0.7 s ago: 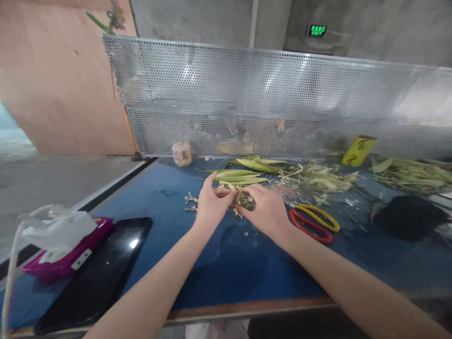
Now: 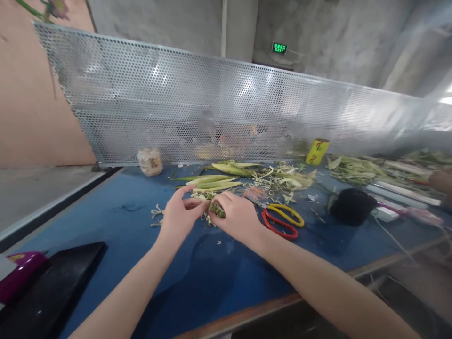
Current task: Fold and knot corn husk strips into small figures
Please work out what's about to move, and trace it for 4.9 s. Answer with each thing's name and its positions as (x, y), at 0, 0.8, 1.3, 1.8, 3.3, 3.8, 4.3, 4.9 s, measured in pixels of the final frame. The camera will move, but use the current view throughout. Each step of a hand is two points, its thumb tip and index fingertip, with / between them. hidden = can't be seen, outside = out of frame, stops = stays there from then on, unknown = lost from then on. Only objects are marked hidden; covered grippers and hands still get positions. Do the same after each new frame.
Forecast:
right hand: (212, 210)/(215, 205) (214, 204)/(209, 204) (216, 202)/(212, 202) (215, 202)/(211, 202) (209, 210)/(207, 201) (207, 208)/(208, 198) (213, 203)/(212, 206) (214, 202)/(214, 203)

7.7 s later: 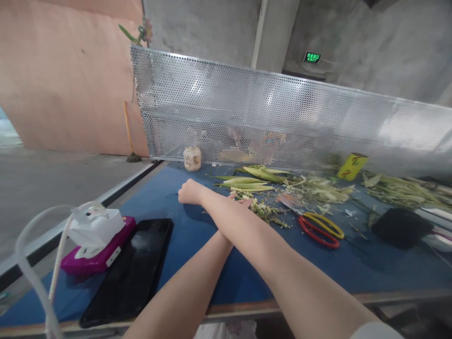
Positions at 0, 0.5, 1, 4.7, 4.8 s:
knotted corn husk figure with dangling strips: (258, 208) (259, 205) (260, 205) (248, 212) (254, 204)
left hand: (251, 199)/(241, 191) (242, 191)/(242, 189) (244, 192)/(243, 190) (251, 194)/(244, 186) (253, 193)/(239, 179)
right hand: (186, 194)/(186, 200) (189, 174)/(189, 176) (191, 168)/(189, 169) (202, 160)/(204, 168) (223, 157)/(223, 164)

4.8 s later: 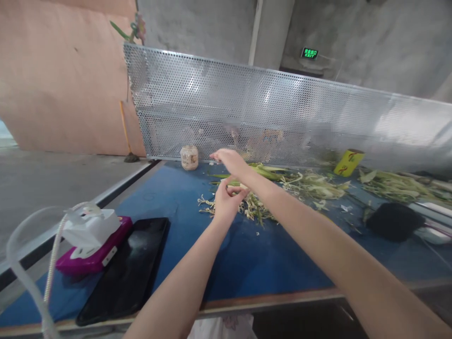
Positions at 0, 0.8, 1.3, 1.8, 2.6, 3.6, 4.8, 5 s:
knotted corn husk figure with dangling strips: (250, 202) (263, 205) (260, 200) (244, 194) (250, 197) (263, 204) stops
left hand: (249, 190)/(235, 177) (263, 202)/(240, 168) (258, 188)/(238, 167) (239, 177)/(236, 171) (248, 182)/(236, 169) (262, 198)/(243, 170) (264, 200)/(250, 170) (263, 200)/(250, 170)
right hand: (218, 156)/(218, 162) (272, 186)/(271, 191) (276, 183)/(276, 189) (261, 207)/(256, 207) (262, 195)/(258, 197) (269, 196)/(265, 199) stops

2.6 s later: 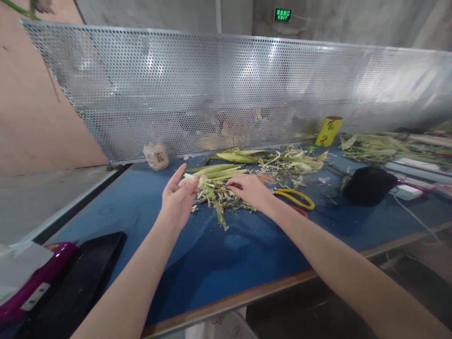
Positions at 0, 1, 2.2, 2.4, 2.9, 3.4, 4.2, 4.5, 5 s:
knotted corn husk figure with dangling strips: (212, 192) (223, 199) (224, 201) (224, 201) (226, 202) (226, 203) (229, 198) stops
left hand: (198, 178)/(189, 164) (220, 193)/(198, 164) (223, 195)/(204, 163) (222, 195)/(204, 163) (223, 196)/(204, 165) (224, 197)/(203, 162) (225, 197)/(206, 163) (224, 194)/(203, 162) (225, 193)/(205, 162)

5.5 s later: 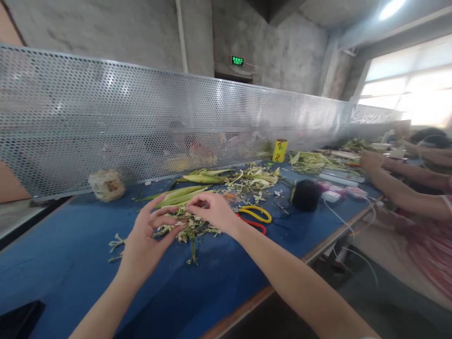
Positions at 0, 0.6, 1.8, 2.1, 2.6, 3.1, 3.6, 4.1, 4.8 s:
knotted corn husk figure with dangling strips: (189, 222) (187, 227) (184, 228) (184, 228) (187, 230) (187, 228) (183, 228) (180, 231) (180, 237)
left hand: (183, 223)/(165, 194) (181, 222)/(146, 190) (180, 223)/(159, 196) (179, 223)/(160, 197) (183, 225)/(162, 195) (181, 224)/(159, 195) (179, 220)/(155, 195) (178, 219)/(160, 201) (180, 226)/(177, 209)
right hand: (187, 210)/(187, 213) (185, 213)/(183, 216) (187, 212)/(186, 219) (188, 214)/(186, 219) (188, 213)/(188, 217) (189, 214)/(189, 218) (189, 213)/(188, 218) (184, 219)/(186, 221) (175, 236)/(179, 240)

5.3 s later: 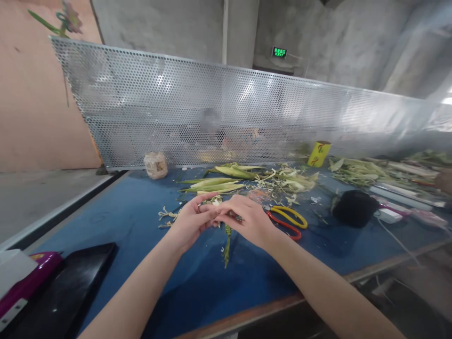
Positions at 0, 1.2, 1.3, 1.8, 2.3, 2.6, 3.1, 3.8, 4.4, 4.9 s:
knotted corn husk figure with dangling strips: (223, 218) (217, 214) (216, 214) (220, 211) stops
left hand: (223, 209)/(218, 195) (215, 208)/(206, 198) (213, 206)/(205, 197) (214, 204)/(204, 193) (211, 203)/(203, 194) (212, 203)/(204, 193) (217, 200)/(202, 190) stops
right hand: (220, 216)/(217, 214) (214, 212)/(213, 216) (215, 209)/(212, 212) (225, 204)/(220, 204) (221, 205)/(212, 196) (213, 212)/(209, 194) (224, 204)/(216, 198) (225, 200)/(222, 202) (227, 203)/(224, 209) (232, 202)/(229, 208)

